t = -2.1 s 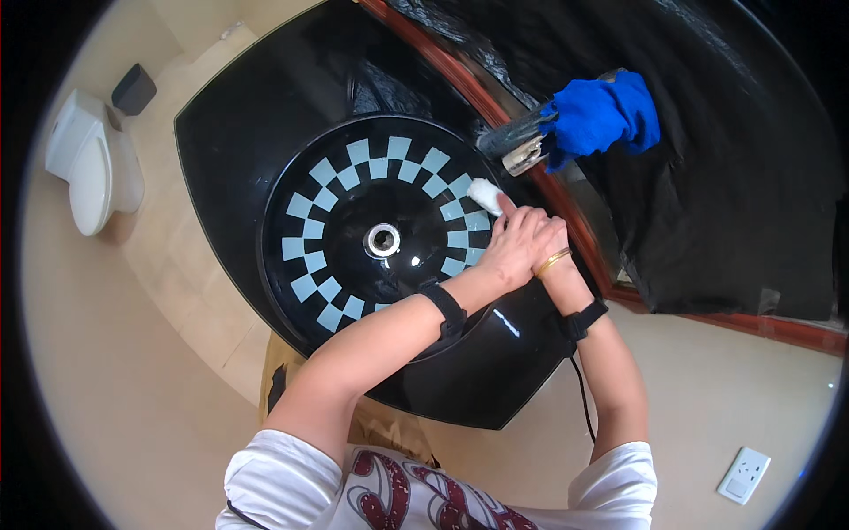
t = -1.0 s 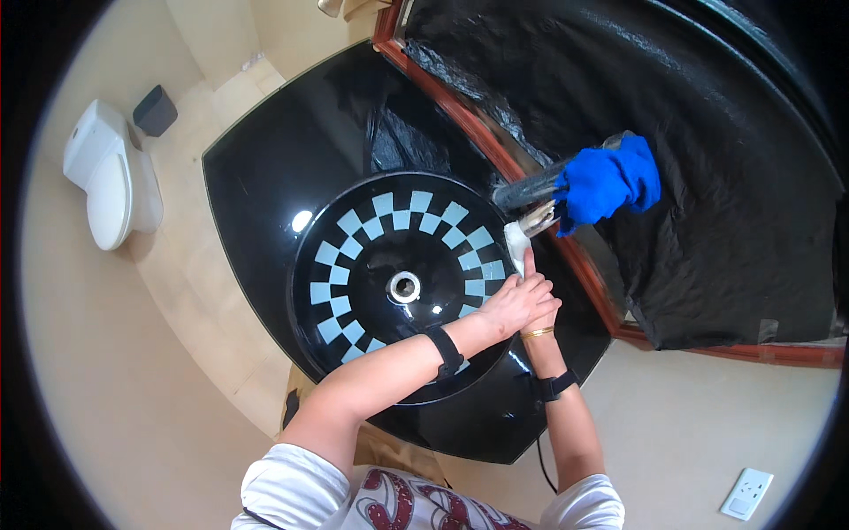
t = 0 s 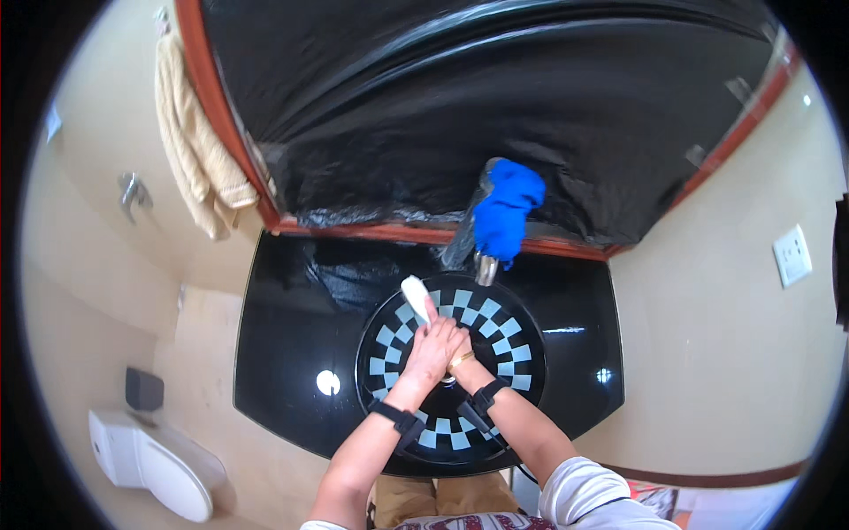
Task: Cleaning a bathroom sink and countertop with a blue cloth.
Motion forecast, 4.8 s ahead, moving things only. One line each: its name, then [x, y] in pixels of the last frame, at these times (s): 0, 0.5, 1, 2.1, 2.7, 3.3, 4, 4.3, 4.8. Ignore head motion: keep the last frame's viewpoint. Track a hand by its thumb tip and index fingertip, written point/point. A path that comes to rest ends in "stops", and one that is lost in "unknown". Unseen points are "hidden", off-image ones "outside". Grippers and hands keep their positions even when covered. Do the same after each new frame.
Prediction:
blue cloth: [505, 209] [505, 209] [505, 209] [524, 201] [549, 337] [524, 298] [517, 264] [516, 290] [539, 324]
white scrub brush: [421, 302] [441, 345] [464, 340] [514, 306] [586, 342] [584, 334] stops
left hand: [449, 351]/[467, 331] [453, 384]/[463, 347] [476, 374]/[488, 344] [502, 219]/[522, 196] [544, 322]/[535, 315] [533, 331]/[516, 305] [527, 321]/[509, 297] [526, 322]/[508, 300] [543, 352]/[531, 330]
right hand: [417, 344]/[418, 312] [461, 369]/[463, 351] [494, 363]/[490, 352] [540, 325]/[529, 323] [581, 340]/[593, 322] [512, 314]/[509, 290] [504, 276]/[504, 258] [509, 306]/[503, 288] [530, 341]/[529, 323]

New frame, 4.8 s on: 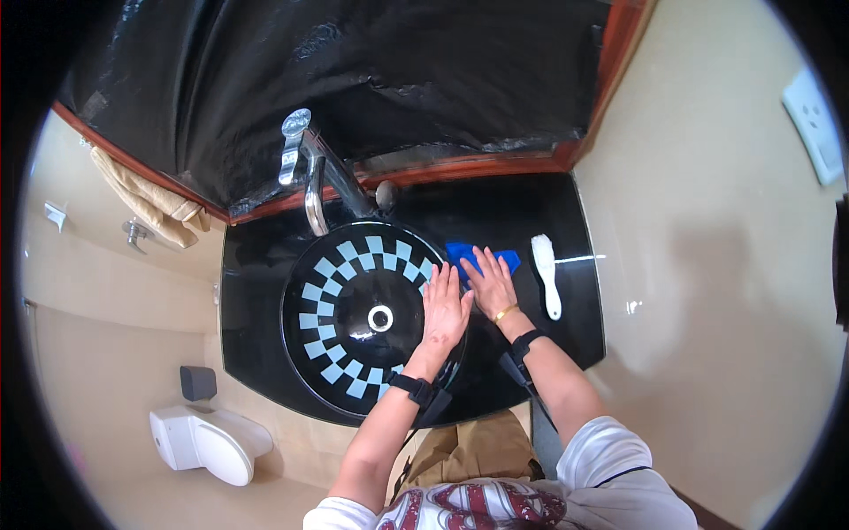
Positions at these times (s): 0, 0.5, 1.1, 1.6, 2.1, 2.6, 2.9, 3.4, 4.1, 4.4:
blue cloth: [478, 260] [478, 330] [505, 307] [493, 252] [495, 210] [543, 212] [560, 270] [513, 350] [495, 259] [490, 304]
white scrub brush: [547, 274] [547, 274] [481, 233] [426, 215] [430, 206] stops
left hand: [469, 294]/[453, 269] [547, 325]/[531, 308] [506, 262]/[484, 263] [445, 231]/[417, 243] [516, 231]/[487, 213] [542, 234]/[538, 212] [555, 299]/[558, 273] [503, 393]/[506, 367] [486, 397]/[484, 366] [477, 404]/[472, 371]
right hand: [472, 281]/[464, 260] [483, 356]/[484, 330] [477, 331]/[471, 308] [478, 271]/[463, 252] [503, 228]/[495, 205] [542, 234]/[546, 207] unknown

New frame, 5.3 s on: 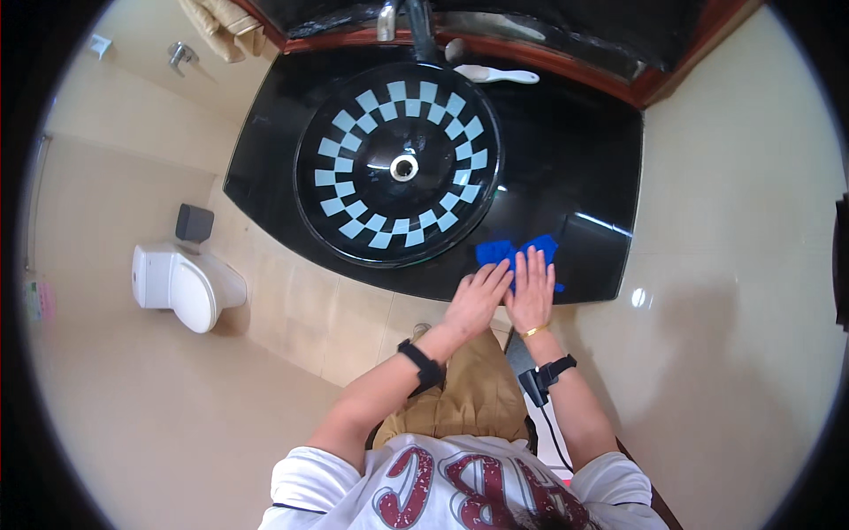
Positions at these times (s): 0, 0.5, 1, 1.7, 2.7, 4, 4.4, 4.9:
blue cloth: [516, 253] [395, 282] [320, 261] [297, 226] [271, 201] [270, 126] [294, 70] [339, 64]
left hand: [491, 299]/[507, 272] [399, 319]/[398, 291] [334, 298]/[325, 271] [312, 270]/[296, 232] [270, 251]/[267, 211] [262, 170]/[267, 131] unknown
right hand: [505, 286]/[519, 253] [410, 301]/[399, 273] [337, 278]/[319, 256] [305, 246]/[305, 220] [275, 227]/[273, 197] [266, 146]/[275, 121] [287, 87]/[299, 66] [332, 80]/[350, 60]

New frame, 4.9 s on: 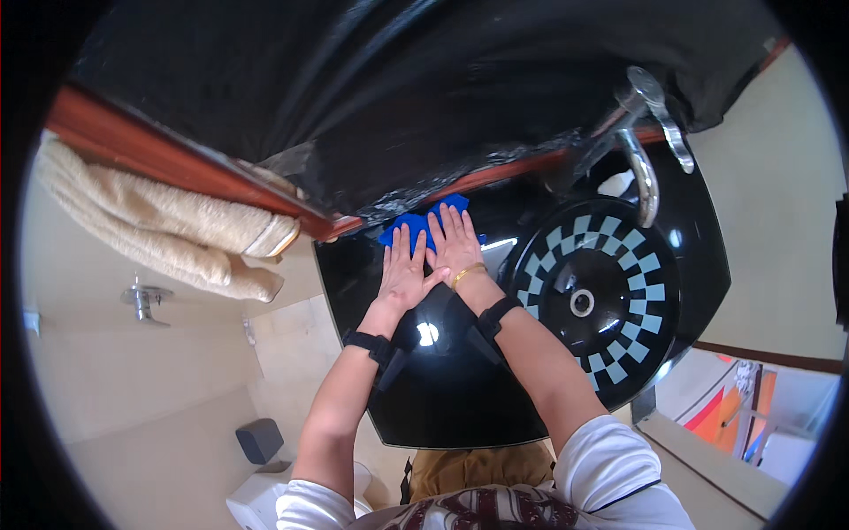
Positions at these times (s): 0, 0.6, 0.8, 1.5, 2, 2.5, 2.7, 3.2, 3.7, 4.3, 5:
blue cloth: [424, 224] [499, 194] [489, 211] [459, 345] [475, 386] [455, 373] [445, 361] [407, 253] [431, 311] [502, 400] [486, 397]
left hand: [447, 270]/[419, 231] [489, 224]/[493, 207] [476, 246]/[486, 224] [456, 386]/[461, 357] [449, 398]/[450, 387] [446, 401]/[429, 375] [453, 396]/[432, 366] [416, 289]/[391, 249] [446, 347]/[419, 310] [516, 424]/[503, 400] [486, 423]/[486, 411]
right hand: [426, 247]/[432, 212] [494, 216]/[507, 188] [487, 233]/[504, 202] [466, 358]/[472, 330] [495, 396]/[494, 380] [464, 392]/[460, 370] [451, 384]/[448, 358] [407, 276]/[403, 239] [435, 336]/[433, 302] [512, 418]/[512, 396] [501, 408]/[491, 395]

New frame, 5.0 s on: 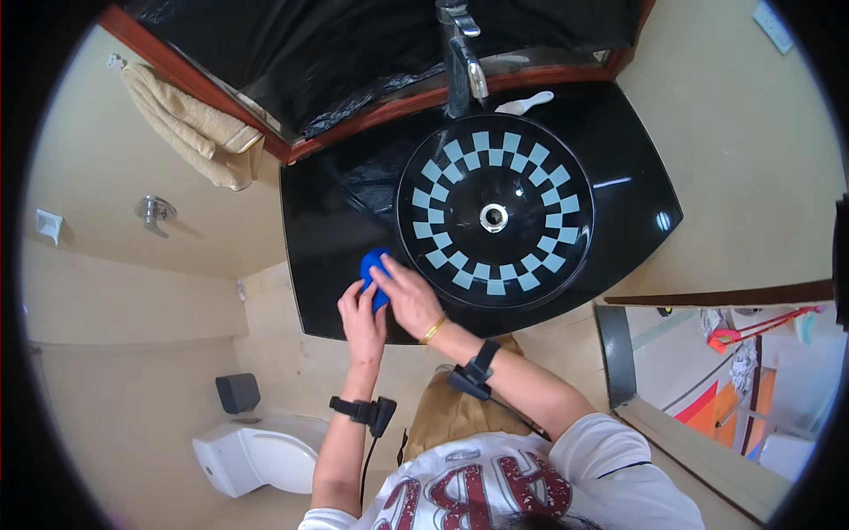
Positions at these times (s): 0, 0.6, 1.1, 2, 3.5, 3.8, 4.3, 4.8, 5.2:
blue cloth: [375, 273] [430, 255] [555, 257] [403, 226] [504, 149] [557, 196] [499, 286] [513, 194] [479, 255]
left hand: [381, 308]/[374, 286] [409, 273]/[391, 258] [441, 274]/[419, 258] [386, 270]/[376, 260] [478, 261]/[457, 238] [499, 286]/[481, 262] [482, 294]/[476, 273] [513, 295]/[492, 278] [485, 296]/[471, 280]
right hand: [392, 290]/[377, 267] [404, 264]/[421, 245] [542, 268]/[533, 248] [400, 207]/[424, 206] [508, 170]/[489, 141] [554, 212]/[551, 179] [489, 293]/[490, 273] [511, 212]/[497, 182] [490, 283]/[464, 269]

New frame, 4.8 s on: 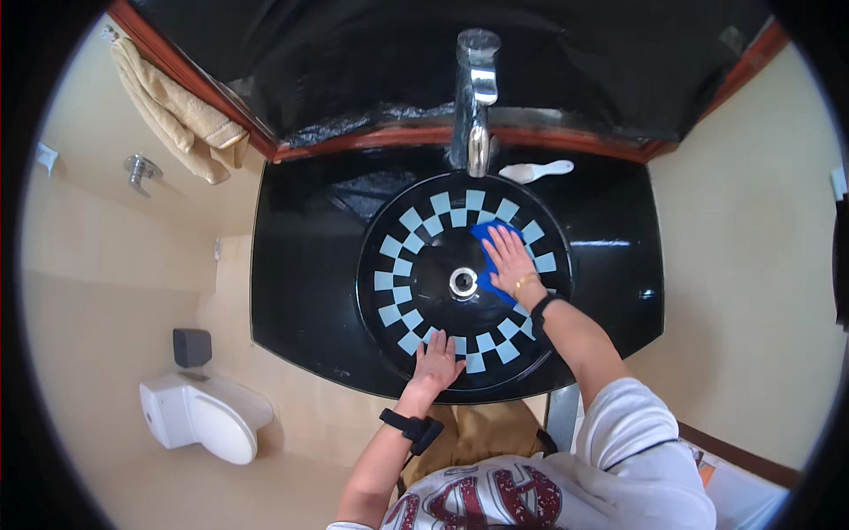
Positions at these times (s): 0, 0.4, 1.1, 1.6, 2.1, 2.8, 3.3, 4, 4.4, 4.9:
blue cloth: [496, 258] [442, 312] [445, 293] [473, 312] [463, 311] [447, 310] [479, 296] [463, 240] [471, 220] [472, 211]
left hand: [463, 362]/[448, 337] [434, 356]/[426, 334] [430, 355]/[427, 331] [439, 345]/[434, 317] [391, 329]/[401, 316] [439, 308]/[431, 289] [481, 299]/[467, 277] [446, 230]/[445, 226] [467, 206]/[465, 203] [460, 193]/[460, 186]
right hand: [489, 277]/[484, 242] [444, 343]/[422, 323] [440, 321]/[417, 296] [483, 325]/[463, 308] [513, 434]/[509, 427] [498, 403]/[494, 397] [406, 387]/[401, 381] [473, 118]/[463, 76] [482, 104]/[468, 75] [481, 93]/[471, 64]

